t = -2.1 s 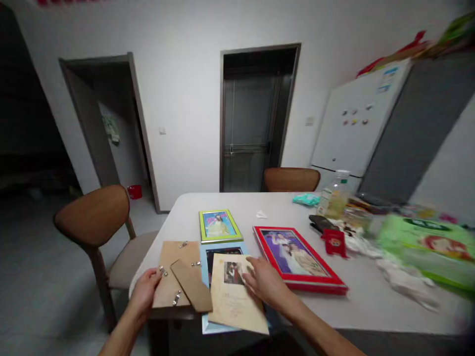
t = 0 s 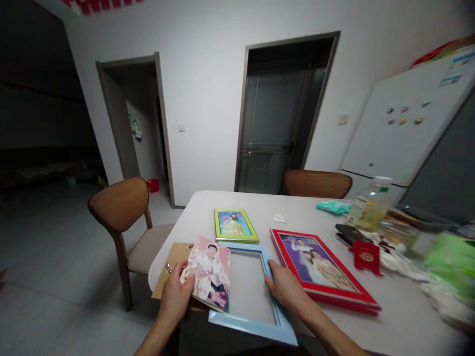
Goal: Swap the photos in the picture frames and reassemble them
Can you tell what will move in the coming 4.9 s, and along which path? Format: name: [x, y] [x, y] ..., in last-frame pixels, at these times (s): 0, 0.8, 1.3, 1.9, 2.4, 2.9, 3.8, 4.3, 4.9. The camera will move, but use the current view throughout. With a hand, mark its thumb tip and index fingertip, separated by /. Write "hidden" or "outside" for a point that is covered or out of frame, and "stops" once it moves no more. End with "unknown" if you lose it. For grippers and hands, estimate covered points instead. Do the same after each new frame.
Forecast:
light blue picture frame: [248, 289] [245, 273] stops
pink portrait photo with cream insert sheet: [209, 272] [207, 264] [250, 276] [249, 277] [246, 277] [246, 278] [245, 273] [245, 272] [247, 263]
left hand: [190, 274]/[190, 262] [215, 292]/[219, 265] [226, 279]/[219, 262] [247, 329]/[239, 289] [236, 334]/[240, 305] [226, 327]/[237, 313] [233, 313]/[236, 299] [236, 301]/[240, 290] [238, 286]/[246, 281]
right hand: [269, 275]/[268, 261] [224, 258]/[228, 239] [261, 267]/[255, 254] [261, 264]/[258, 249] [257, 281]/[255, 263] [247, 318]/[242, 290] [256, 296]/[250, 287] [259, 297]/[252, 288] [267, 284]/[252, 274]

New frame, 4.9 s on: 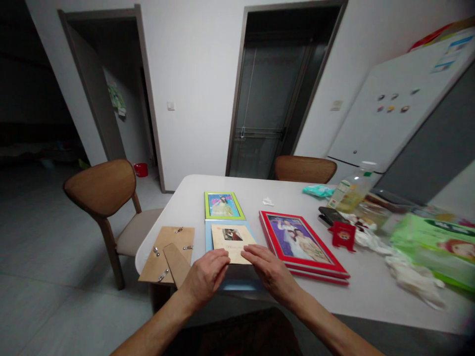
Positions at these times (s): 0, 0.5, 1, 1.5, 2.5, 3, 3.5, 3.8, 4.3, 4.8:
brown backing board with stand: [170, 254] [170, 254] [170, 254] [170, 254] [170, 254] [171, 256] [192, 248] [232, 253] [228, 252] [225, 252]
left hand: [226, 266]/[234, 261] [225, 272]/[232, 269] [225, 275]/[231, 274] [225, 275]/[230, 276] [230, 298]/[231, 275] [167, 286]/[168, 260] [180, 275]/[181, 258] [224, 282]/[226, 271] [217, 275]/[223, 270] [224, 294]/[221, 274]
right hand: [253, 262]/[239, 254] [254, 266]/[240, 258] [255, 270]/[240, 260] [249, 278]/[236, 261] [235, 259]/[234, 241] [183, 274]/[187, 258] [206, 271]/[199, 251] [253, 275]/[242, 260] [244, 273]/[234, 260] [243, 273]/[232, 263]

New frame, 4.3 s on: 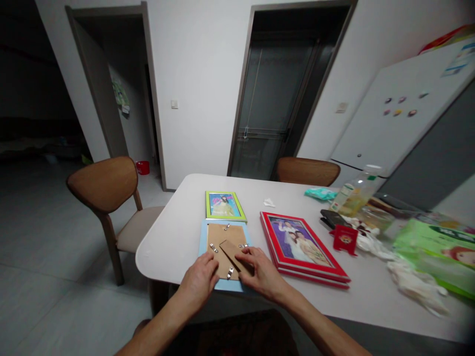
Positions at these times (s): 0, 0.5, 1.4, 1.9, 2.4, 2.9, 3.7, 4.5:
left hand: [216, 274]/[223, 269] [223, 293]/[221, 273] [223, 294]/[219, 279] [222, 293]/[220, 274] [218, 294]/[217, 278] [216, 295]/[215, 279] [215, 299]/[216, 275] [214, 298]/[214, 277]
right hand: [243, 273]/[233, 260] [242, 273]/[232, 262] [246, 250]/[241, 249] [247, 251]/[241, 247] [231, 275]/[225, 275] [225, 268]/[217, 261] [225, 233]/[224, 236] [223, 228]/[224, 231]

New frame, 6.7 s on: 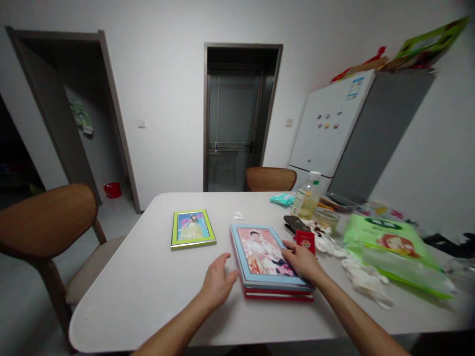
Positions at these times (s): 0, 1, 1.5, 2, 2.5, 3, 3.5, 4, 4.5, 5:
lime green picture frame: [192, 228] [185, 294] [175, 271] [184, 275] [185, 278] [185, 278] [184, 278] [183, 278] [184, 280] [186, 269]
yellow-dress photo with cream insert sheet: [192, 227] [186, 292] hidden hidden hidden hidden hidden hidden hidden hidden
brown backing board with stand: hidden hidden [175, 271] [182, 275] [184, 277] [184, 277] [184, 277] [184, 277] [184, 277] [184, 267]
left hand: [232, 269]/[228, 253] [175, 345]/[186, 323] [161, 304]/[145, 274] [158, 317]/[151, 296] [169, 329]/[172, 311] [170, 327]/[172, 305] [170, 327]/[173, 304] [170, 326]/[173, 300] [169, 327]/[172, 303] [176, 310]/[178, 289]
right hand: [284, 247]/[281, 240] [216, 268]/[218, 253] [179, 301]/[182, 267] [196, 301]/[188, 285] [185, 303]/[179, 300] [172, 281]/[170, 279] [178, 260]/[179, 260] [178, 259]/[177, 259] [208, 265]/[202, 267] [195, 278]/[194, 267]

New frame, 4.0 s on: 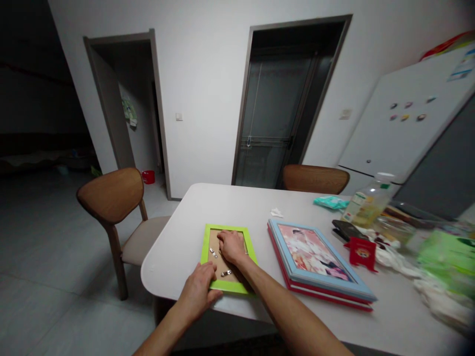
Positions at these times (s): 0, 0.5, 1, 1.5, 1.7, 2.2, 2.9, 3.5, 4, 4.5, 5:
lime green picture frame: [229, 257] [231, 259] [231, 250] [235, 254] [235, 254] [235, 253] [239, 244] [240, 263] stops
yellow-dress photo with cream insert sheet: hidden hidden hidden hidden [233, 250] [233, 250] [220, 241] [202, 255] [213, 245] [230, 240] [236, 239]
brown backing board with stand: [228, 256] [228, 256] [230, 248] [220, 239] [199, 240] [179, 253] stops
left hand: [219, 293]/[220, 273] [219, 293]/[220, 275] [222, 281]/[224, 265] [207, 248]/[207, 239] [184, 245]/[183, 238] [166, 253]/[166, 244] [227, 252]/[233, 236] [184, 262]/[179, 248] [198, 261]/[196, 250] [215, 276]/[223, 246] [212, 272]/[218, 245]
right hand: [221, 240]/[218, 241] [249, 251]/[243, 252] [238, 259]/[236, 250] [232, 249]/[229, 239] [243, 247]/[242, 237] [255, 255]/[255, 240] [250, 242]/[259, 227] [258, 259]/[257, 246] [234, 250]/[227, 250] [245, 237]/[225, 238] [248, 240]/[230, 237]

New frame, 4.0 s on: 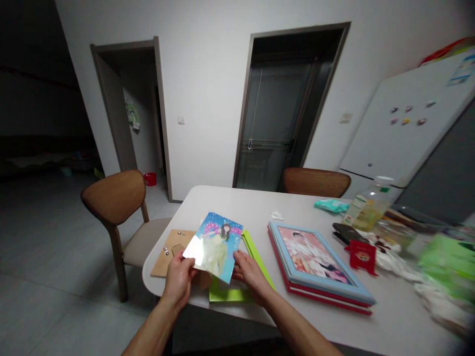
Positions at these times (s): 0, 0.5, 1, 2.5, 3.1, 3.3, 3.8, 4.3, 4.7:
yellow-dress photo with cream insert sheet: [214, 246] [230, 241] [236, 240] [227, 273] [243, 262] [241, 259] [238, 261] [237, 259] [236, 257]
left hand: [198, 260]/[197, 250] [215, 275]/[223, 247] [212, 271]/[218, 245] [234, 274]/[246, 284] [229, 305]/[224, 270] [224, 305]/[223, 269] [221, 302]/[228, 288] [232, 299]/[234, 274] [239, 296]/[238, 270]
right hand: [234, 251]/[227, 251] [245, 238]/[225, 239] [248, 241]/[230, 238] [235, 249]/[227, 259] [243, 246]/[242, 241] [240, 243]/[242, 238] [240, 242]/[243, 243] [239, 241]/[246, 239] [239, 259]/[240, 255]

